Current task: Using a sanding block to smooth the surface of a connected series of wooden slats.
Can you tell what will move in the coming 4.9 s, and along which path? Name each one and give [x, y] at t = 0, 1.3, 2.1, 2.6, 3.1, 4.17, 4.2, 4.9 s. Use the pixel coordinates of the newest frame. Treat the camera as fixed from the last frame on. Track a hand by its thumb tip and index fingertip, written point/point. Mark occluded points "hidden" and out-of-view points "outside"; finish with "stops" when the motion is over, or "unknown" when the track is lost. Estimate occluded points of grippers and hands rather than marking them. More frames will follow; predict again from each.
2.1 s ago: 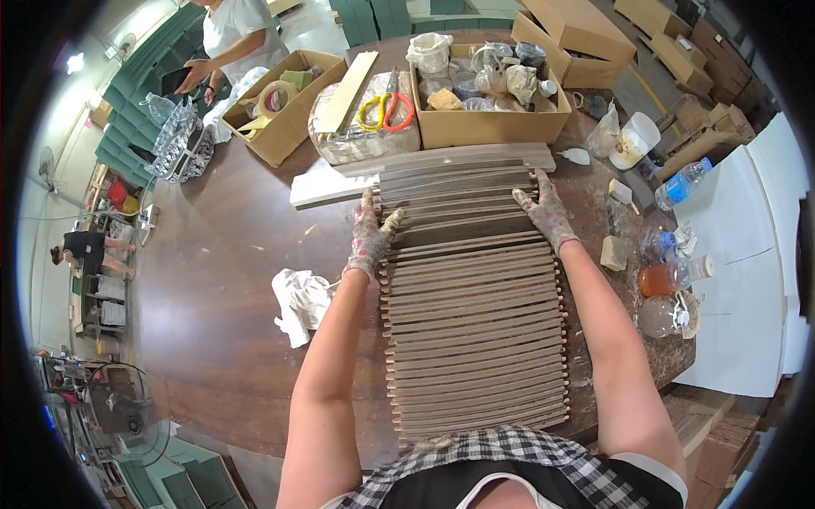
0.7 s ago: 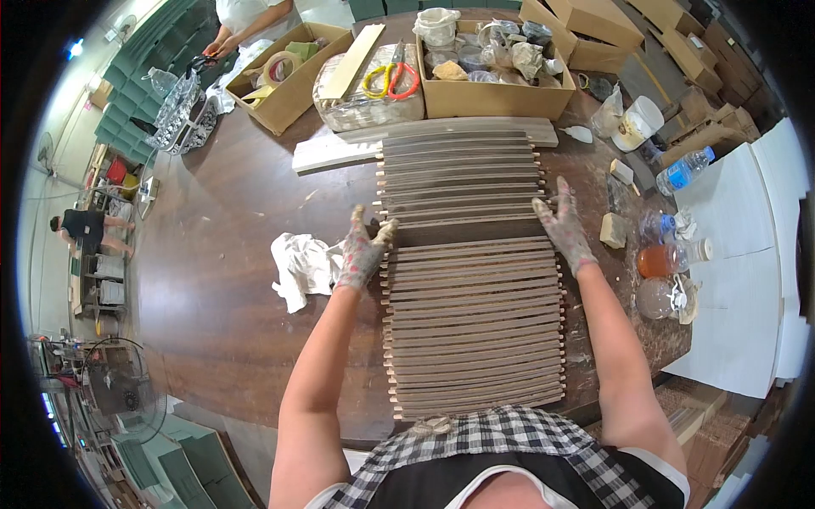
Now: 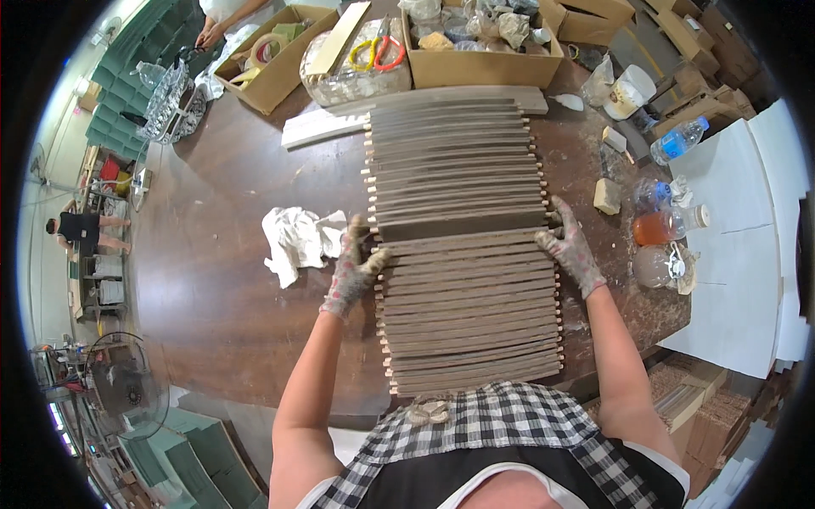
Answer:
left hand: [384, 243]/[358, 213] [394, 281]/[371, 255] [392, 327]/[373, 295] [412, 377]/[376, 325] [416, 392]/[378, 355] [428, 387]/[404, 352] [428, 388]/[407, 353] [429, 388]/[411, 354]
right hand: [534, 228]/[553, 193] [539, 256]/[556, 227] [545, 305]/[565, 267] [543, 340]/[562, 298] [550, 365]/[572, 319] [446, 267]/[467, 214] [444, 263]/[463, 212] [438, 195]/[453, 156]

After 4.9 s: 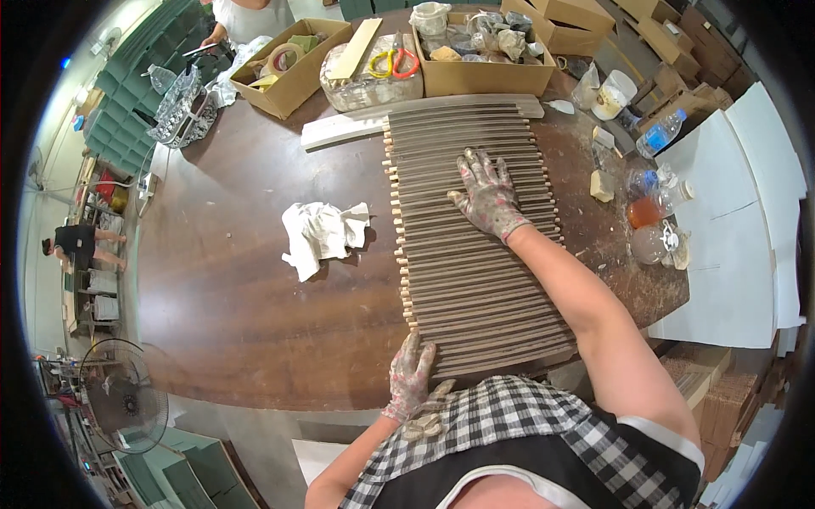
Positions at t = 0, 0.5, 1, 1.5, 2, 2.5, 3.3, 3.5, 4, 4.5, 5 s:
yellow sanding block: [601, 186] [601, 186] [601, 186] [601, 186] [601, 186] [595, 184] [494, 284] [511, 205] [410, 105] [419, 104] [455, 108]
left hand: [451, 378]/[433, 342] [432, 372]/[401, 332] [393, 265]/[391, 252] [441, 366]/[444, 328] [439, 374]/[422, 335] [441, 379]/[425, 344] [487, 299]/[481, 246] [460, 333]/[435, 285] [440, 382]/[453, 366] [449, 389]/[456, 368] [447, 393]/[447, 371]
right hand: [452, 190]/[463, 156] [495, 192]/[504, 154] [544, 223]/[543, 200] [501, 231]/[511, 196] [698, 255]/[699, 250] [587, 190]/[614, 179] [512, 263]/[493, 257] [525, 204]/[508, 192] [413, 115]/[410, 93] [419, 115]/[416, 93] [456, 119]/[456, 95]

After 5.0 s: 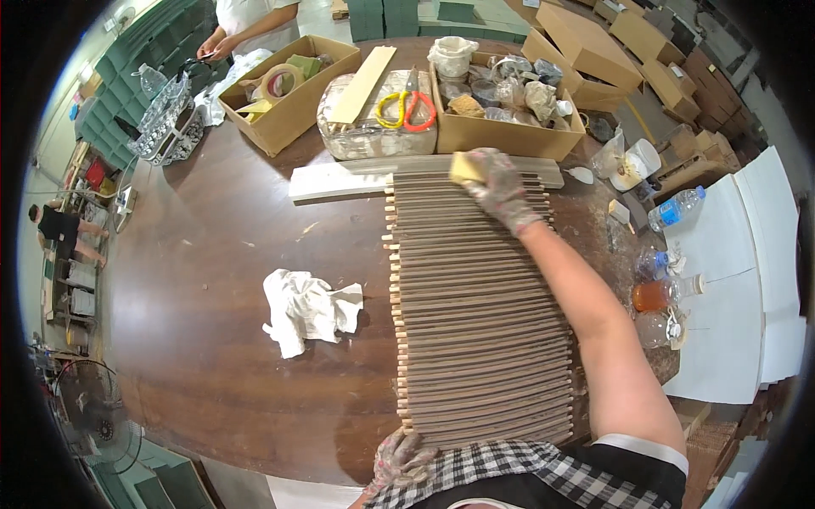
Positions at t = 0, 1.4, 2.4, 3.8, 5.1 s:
yellow sanding block: [469, 169] [456, 180] [523, 167] [435, 191] [417, 214]
left hand: [434, 468]/[435, 449] [431, 460]/[420, 438] [427, 456]/[413, 434] [434, 461]/[432, 441] [428, 465]/[434, 448]
right hand: [468, 181]/[472, 155] [455, 191]/[460, 166] [518, 176]/[524, 153] [436, 206]/[442, 175] [416, 228]/[428, 198]

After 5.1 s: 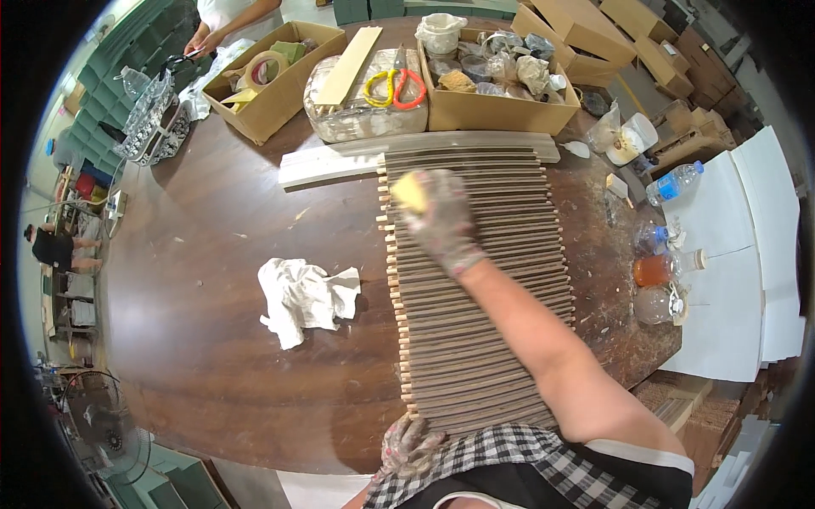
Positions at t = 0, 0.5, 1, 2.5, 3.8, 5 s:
yellow sanding block: [411, 193] [579, 192] [411, 175] [548, 194] [493, 209] [578, 227]
right hand: [411, 208]/[422, 176] [561, 194]/[578, 176] [413, 191]/[425, 160] [538, 201]/[551, 176] [490, 220]/[500, 195] [575, 234]/[585, 210]

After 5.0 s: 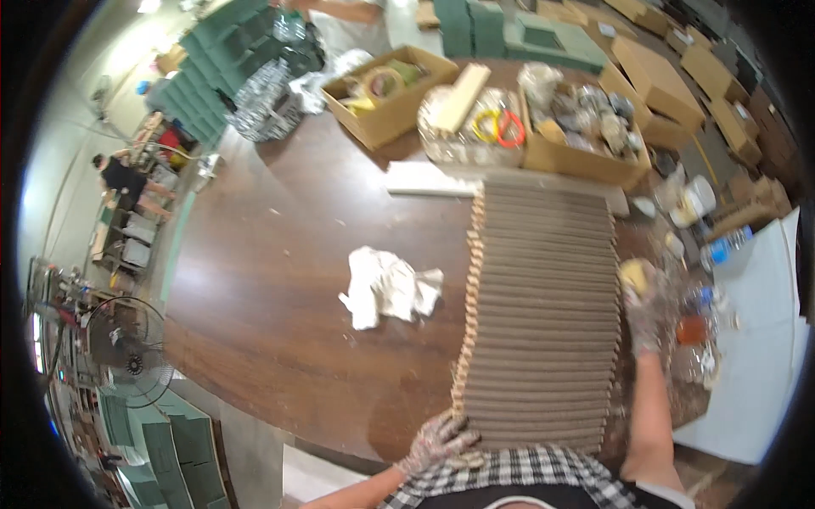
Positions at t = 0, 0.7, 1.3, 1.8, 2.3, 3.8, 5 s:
yellow sanding block: [634, 276] [631, 292] [578, 298] [481, 307] [579, 323] [566, 336] [600, 352]
left hand: [470, 457]/[476, 432] [461, 444]/[477, 435] [462, 446]/[471, 426] [463, 450]/[471, 429] [468, 448]/[463, 422] [467, 446]/[467, 424] [470, 442]/[444, 416]
right hand: [630, 282]/[642, 261] [617, 293]/[632, 274] [574, 304]/[583, 285] [487, 318]/[498, 297] [568, 327]/[589, 306] [559, 345]/[575, 327] [597, 357]/[616, 336]

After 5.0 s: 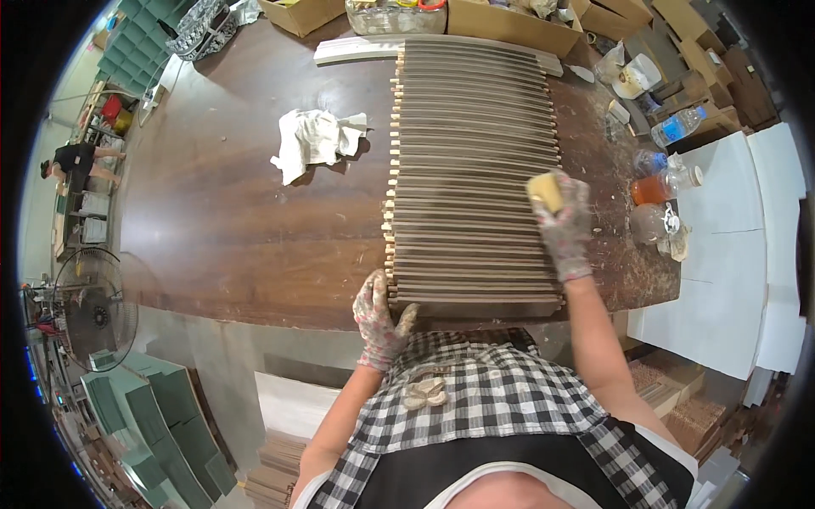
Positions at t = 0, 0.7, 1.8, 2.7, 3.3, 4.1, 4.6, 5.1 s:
yellow sanding block: [545, 192] [440, 184] [446, 178] [417, 172] [526, 175] [509, 198] [562, 210] [452, 196]
left hand: [416, 304]/[381, 268] [421, 310]/[413, 286] [427, 307]/[415, 285] [422, 310]/[412, 289] [423, 308]/[413, 286] [425, 302]/[414, 281] [414, 302]/[405, 282] [416, 302]/[406, 282]
right hand: [543, 198]/[560, 174] [441, 196]/[441, 170] [445, 190]/[438, 159] [432, 185]/[423, 157] [531, 189]/[530, 165] [496, 211]/[500, 181] [558, 218]/[561, 198] [444, 206]/[458, 178]

